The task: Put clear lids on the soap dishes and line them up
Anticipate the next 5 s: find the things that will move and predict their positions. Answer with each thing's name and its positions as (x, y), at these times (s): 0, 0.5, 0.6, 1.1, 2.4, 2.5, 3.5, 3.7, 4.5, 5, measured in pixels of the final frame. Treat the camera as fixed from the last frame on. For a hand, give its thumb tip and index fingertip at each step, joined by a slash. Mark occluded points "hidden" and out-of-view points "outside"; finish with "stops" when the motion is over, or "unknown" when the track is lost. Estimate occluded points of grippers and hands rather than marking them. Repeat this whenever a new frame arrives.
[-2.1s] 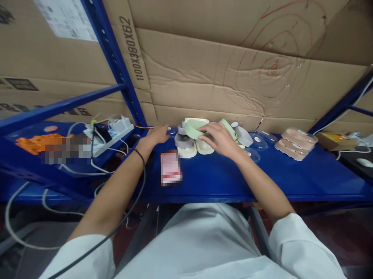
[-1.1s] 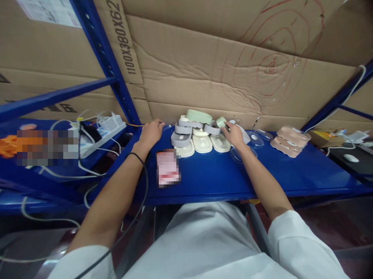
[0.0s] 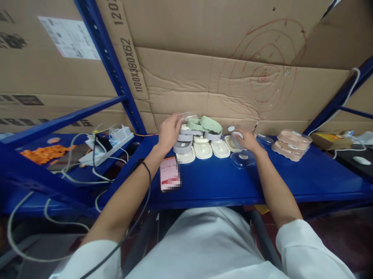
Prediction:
clear lid: (188, 116) (207, 120) stops
gray soap dish: (237, 139) (238, 137) (238, 137) (225, 128) (200, 155) (201, 154) (201, 149) (199, 151) (204, 152) (205, 152)
clear lid: (242, 159) (242, 159) (242, 159) (242, 159) (239, 166) (237, 163) (229, 139) (203, 141) stops
left hand: (183, 119)/(184, 116) (199, 122)/(200, 115) (200, 124)/(200, 115) (194, 145)/(197, 132) (197, 164)/(200, 157) (198, 164)/(202, 158) (198, 158)/(201, 153) (196, 159)/(199, 150) (198, 160)/(203, 151) (198, 159)/(201, 153)
right hand: (236, 134)/(233, 130) (234, 140)/(234, 137) (233, 142)/(234, 138) (231, 136)/(228, 131) (240, 176)/(237, 161) (240, 170)/(237, 158) (229, 148)/(230, 139) (208, 144)/(209, 137) (242, 141)/(237, 139) (248, 145)/(255, 141)

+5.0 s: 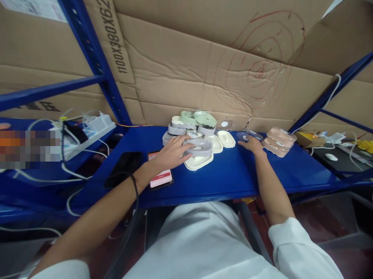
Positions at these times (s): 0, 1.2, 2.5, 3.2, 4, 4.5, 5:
gray soap dish: (199, 147) (200, 147) (199, 148) (193, 153) stops
clear lid: (244, 137) (225, 138) (225, 138) hidden hidden hidden hidden
clear lid: (255, 136) (247, 136) (222, 136) stops
pink soap dish: (282, 137) (282, 137) (277, 135) (184, 134) (191, 139) (218, 128) (222, 150)
clear lid: (283, 134) (283, 134) (278, 132) (186, 129) (222, 159) (217, 161) (217, 161)
left hand: (191, 154)/(194, 148) (191, 154)/(193, 151) (190, 153)/(194, 150) (196, 146)/(178, 115) (197, 150)/(183, 120) (198, 154)/(189, 123) (194, 145)/(185, 124)
right hand: (240, 141)/(246, 137) (242, 134)/(246, 132) (276, 136)/(279, 131) (196, 144)/(194, 129) (226, 159)/(222, 144) (227, 140)/(219, 134) (226, 155)/(222, 149)

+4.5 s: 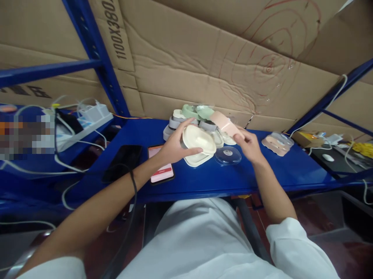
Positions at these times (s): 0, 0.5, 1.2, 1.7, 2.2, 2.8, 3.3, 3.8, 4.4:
gray soap dish: (199, 150) (199, 150) (199, 143) (201, 143) stops
pink soap dish: (225, 125) (225, 148) (230, 151) stops
cream soap dish tray: (199, 140) (194, 134) (247, 137) (246, 146) stops
pink soap dish: (274, 146) (274, 146) (274, 146) (274, 146) (274, 146) (274, 146) (269, 147) (249, 130) (245, 132)
clear lid: (276, 142) (276, 142) (276, 142) (270, 141) (271, 144) (245, 144) (250, 147) stops
left hand: (202, 151)/(194, 118) (198, 142)/(189, 119) (201, 147)/(201, 126) (199, 150)/(201, 144) (197, 149)/(200, 147) stops
right hand: (233, 138)/(224, 131) (228, 153)/(224, 146) (246, 141)/(246, 139) (264, 135)/(263, 133) (266, 145)/(270, 141) (242, 146)/(240, 138) (266, 146)/(270, 144) (249, 128)/(250, 131) (244, 130)/(243, 130)

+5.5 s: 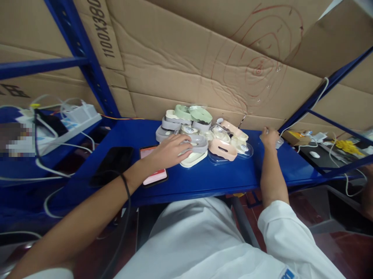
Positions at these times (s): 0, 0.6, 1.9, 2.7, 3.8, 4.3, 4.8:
gray soap dish: (278, 143) (278, 143) (278, 143) (278, 143) (237, 122) (229, 122) (224, 123)
clear lid: (277, 139) (267, 136) (225, 129) (221, 133) (221, 134) (221, 134) hidden
cream soap dish tray: hidden hidden hidden hidden (235, 126) (224, 128) (223, 129)
right hand: (264, 127)/(262, 127) (264, 139)/(277, 135) (226, 131)/(225, 126) (229, 131)/(226, 127) (236, 126)/(236, 123) (227, 128)/(226, 123) (225, 130)/(224, 125)

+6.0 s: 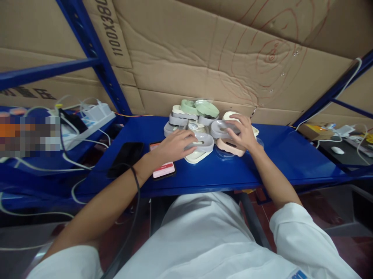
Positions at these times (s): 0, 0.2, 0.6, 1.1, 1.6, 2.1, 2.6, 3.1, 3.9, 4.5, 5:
gray soap dish: (200, 142) (198, 142) (198, 142) (200, 141) (203, 154) (202, 166) (205, 173) (206, 177) (202, 176) (207, 173) (206, 171)
clear lid: (197, 128) (197, 128) (197, 128) (197, 128) (197, 128) (197, 128) (197, 128) (198, 147) (201, 171) (207, 170) (206, 168)
cream soap dish tray: (199, 156) (199, 156) (199, 156) (204, 154) (210, 172) (203, 176) (205, 183) hidden hidden hidden hidden
left hand: (196, 147)/(197, 142) (188, 135)/(190, 134) (184, 129)/(186, 129) (198, 162)/(199, 150) (200, 184)/(200, 181) (199, 184)/(203, 173) (202, 187)/(202, 183) (203, 194)/(201, 187) (205, 193)/(206, 175) (203, 189)/(205, 170) (201, 186)/(205, 170)
right hand: (227, 129)/(224, 123) (235, 123)/(231, 121) (243, 120)/(238, 120) (227, 168)/(221, 161) (215, 158)/(210, 156) (214, 181)/(208, 174) (219, 170)/(209, 164) (201, 159)/(193, 138) (208, 194)/(202, 170) (214, 188)/(212, 168) (213, 189)/(208, 165)

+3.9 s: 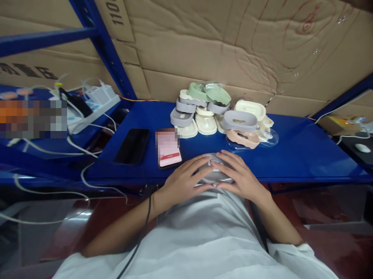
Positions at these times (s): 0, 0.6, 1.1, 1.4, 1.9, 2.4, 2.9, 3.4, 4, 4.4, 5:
gray soap dish: (213, 169) (219, 167) (217, 164) (219, 165) (221, 166) (218, 165) (306, 162) (319, 150) stops
clear lid: (213, 165) (221, 165) (219, 162) (221, 162) (223, 163) (220, 162) (308, 159) (320, 146) stops
left hand: (213, 185)/(215, 168) (211, 181)/(214, 162) (209, 178)/(214, 162) (209, 178)/(214, 163) (209, 179)/(215, 162) (207, 177)/(215, 161) (208, 178)/(213, 168) (209, 179)/(211, 170) stops
right hand: (216, 187)/(211, 162) (223, 181)/(223, 161) (221, 181)/(218, 157) (222, 182)/(222, 156) (225, 180)/(223, 155) (220, 180)/(218, 156) (301, 168)/(314, 157) (274, 130)/(275, 117) (221, 170)/(214, 161) stops

